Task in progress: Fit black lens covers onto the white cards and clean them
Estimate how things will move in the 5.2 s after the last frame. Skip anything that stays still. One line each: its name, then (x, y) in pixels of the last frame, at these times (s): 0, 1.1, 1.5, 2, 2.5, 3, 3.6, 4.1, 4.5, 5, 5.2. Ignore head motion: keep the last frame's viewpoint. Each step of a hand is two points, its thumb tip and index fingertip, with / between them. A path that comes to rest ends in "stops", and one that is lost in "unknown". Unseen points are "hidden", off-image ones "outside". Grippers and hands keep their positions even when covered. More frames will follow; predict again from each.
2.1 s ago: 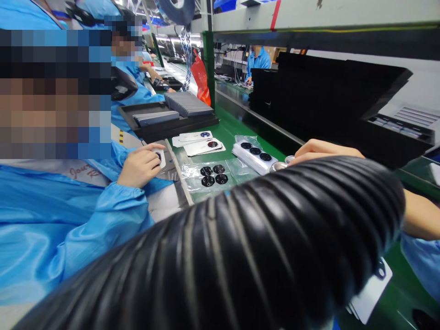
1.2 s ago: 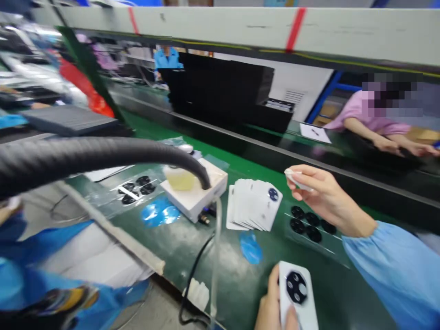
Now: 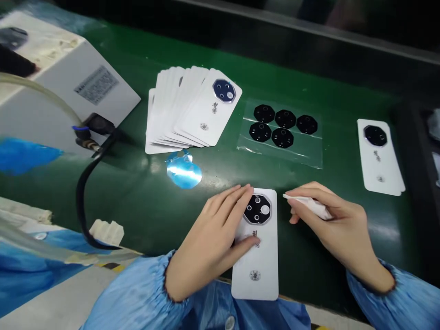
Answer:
white card with octagonal camera frame: (256, 244) (251, 238) (253, 238) (253, 237) (256, 235) stops
small white cleaning cloth: (311, 206) (268, 217) (268, 229) (272, 227) (338, 192) (339, 194) (266, 215) (273, 222) (276, 231) (276, 230) (330, 202)
right hand: (293, 202)/(289, 198) (273, 217)/(256, 207) (276, 228)/(260, 219) (278, 225)/(261, 222) (323, 186)/(323, 183) (321, 188)/(321, 183) (269, 217)/(255, 210) (279, 215)/(259, 213) (283, 227)/(266, 221) (285, 226)/(264, 222) (315, 200)/(308, 196)

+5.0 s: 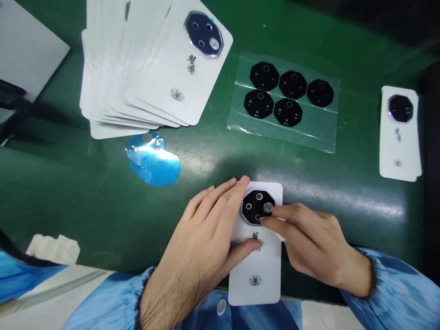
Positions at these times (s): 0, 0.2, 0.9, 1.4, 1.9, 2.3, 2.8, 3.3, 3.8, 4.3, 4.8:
white card with octagonal camera frame: (256, 242) (256, 241) (254, 241) (266, 236) (271, 236) stops
small white cleaning cloth: (279, 234) (353, 201) (373, 183) (376, 181) (382, 202) (327, 222) (319, 219) (292, 217) (291, 217) (336, 197) (290, 218)
left hand: (257, 237)/(247, 182) (256, 238)/(248, 180) (255, 237)/(249, 178) (271, 237)/(264, 176) (274, 223)/(277, 170) (271, 235)/(274, 178) (268, 231)/(272, 181) (266, 227)/(273, 180) (264, 229)/(273, 183) (266, 231)/(272, 182) (269, 225)/(273, 180)
right hand: (290, 229)/(264, 223) (329, 196)/(324, 192) (350, 173)/(353, 170) (350, 173)/(353, 166) (349, 193)/(352, 186) (321, 215)/(305, 206) (319, 214)/(299, 206) (305, 232)/(275, 219) (305, 231)/(278, 220) (322, 193)/(309, 190) (304, 217)/(277, 209)

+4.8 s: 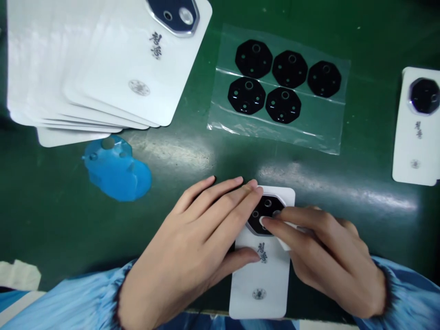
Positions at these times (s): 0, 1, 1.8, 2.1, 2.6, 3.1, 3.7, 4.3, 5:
small white cleaning cloth: (282, 238) (322, 222) (376, 199) (377, 201) (376, 203) (377, 207) (376, 212) (381, 218) (357, 222)
black octagonal lens cover: (283, 105) (283, 105) (283, 105) (283, 105) (283, 105) hidden hidden (287, 94) (268, 217)
left hand: (258, 244)/(263, 192) (258, 247)/(263, 194) (263, 127)/(273, 95) (270, 102)/(249, 72) (301, 120)/(273, 90) (301, 119)/(298, 86) (309, 116)/(308, 94) (318, 122)/(305, 30) (273, 242)/(295, 169)
right hand: (298, 238)/(267, 226) (308, 211)/(290, 212) (346, 191)/(342, 186) (347, 189)/(342, 188) (348, 193)/(340, 192) (351, 194)/(341, 192) (349, 196)/(338, 196) (351, 205)/(341, 203) (326, 212)/(317, 208)

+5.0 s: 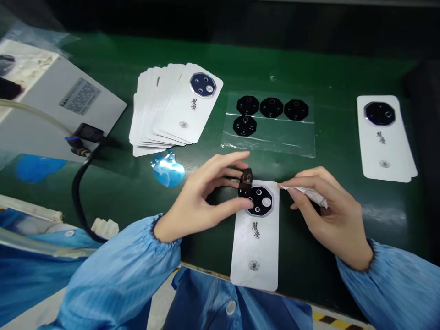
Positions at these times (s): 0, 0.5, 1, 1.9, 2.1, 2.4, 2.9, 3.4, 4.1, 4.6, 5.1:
small white cleaning cloth: (309, 194) (309, 194) (309, 195) (305, 197) (304, 197) (304, 197) (304, 197) (304, 198) (304, 199) (274, 225) (257, 227)
black octagonal lens cover: (245, 183) (257, 200) (260, 201) (260, 201) (260, 201) (260, 201) (260, 201) (260, 201) (261, 201) (260, 201) (256, 199)
left hand: (251, 202)/(254, 155) (258, 217)/(269, 178) (260, 218)/(271, 181) (260, 217)/(272, 181) (260, 216)/(272, 182) (260, 214)/(273, 180) (259, 213)/(273, 182) (257, 211)/(277, 178) (257, 211)/(275, 174) (256, 215)/(269, 170) (258, 230)/(256, 174)
right hand: (293, 191)/(284, 186) (291, 191)/(282, 187) (291, 191)/(282, 187) (291, 192)/(282, 189) (291, 192)/(282, 190) (290, 192)/(280, 189) (291, 193)/(280, 189) (290, 192)/(281, 191) (290, 192)/(281, 191) (277, 222)/(262, 217) (264, 228)/(250, 222)

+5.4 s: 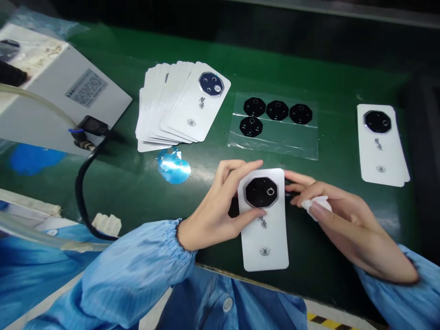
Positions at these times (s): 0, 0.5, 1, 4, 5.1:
white card with octagonal camera frame: (263, 218) (271, 214) (270, 220) (407, 150) (407, 150)
white card with octagonal camera frame: (200, 103) (200, 103) (200, 103) (274, 227) (282, 248)
small white cleaning cloth: (316, 205) (332, 220) (335, 222) hidden (279, 281)
black octagonal lens cover: (261, 192) (274, 183) (273, 187) (408, 119) (408, 119)
blue protective film: (211, 84) (211, 84) (211, 84) (271, 187) (265, 185)
left hand: (264, 213)/(263, 162) (284, 198)/(272, 165) (268, 178)/(272, 164) (271, 226)/(263, 188) (278, 181)/(271, 177)
right hand: (306, 205)/(298, 208) (322, 215)/(320, 222) (330, 218)/(327, 230) unknown

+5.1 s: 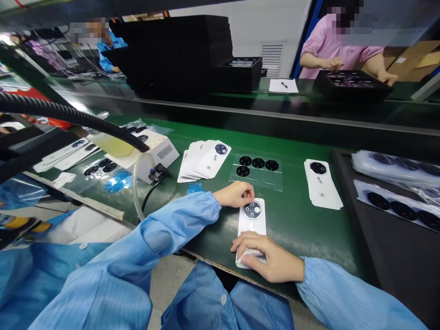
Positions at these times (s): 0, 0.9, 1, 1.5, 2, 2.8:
small white cleaning cloth: (250, 255) (245, 249) (245, 250) (244, 251) (242, 252) (257, 231)
blue protective film: (252, 210) (254, 209) (253, 210) (238, 219) (197, 190) hidden
left hand: (257, 202)/(253, 201) (247, 209)/(249, 214) (245, 212)/(248, 217) (225, 211)/(225, 216) (197, 188)/(194, 184) (206, 202)/(208, 193)
right hand: (242, 259)/(240, 264) (238, 254)/(234, 258) (238, 254)/(234, 258) (236, 253)/(233, 257) (234, 254)/(232, 258) (250, 228)/(244, 230)

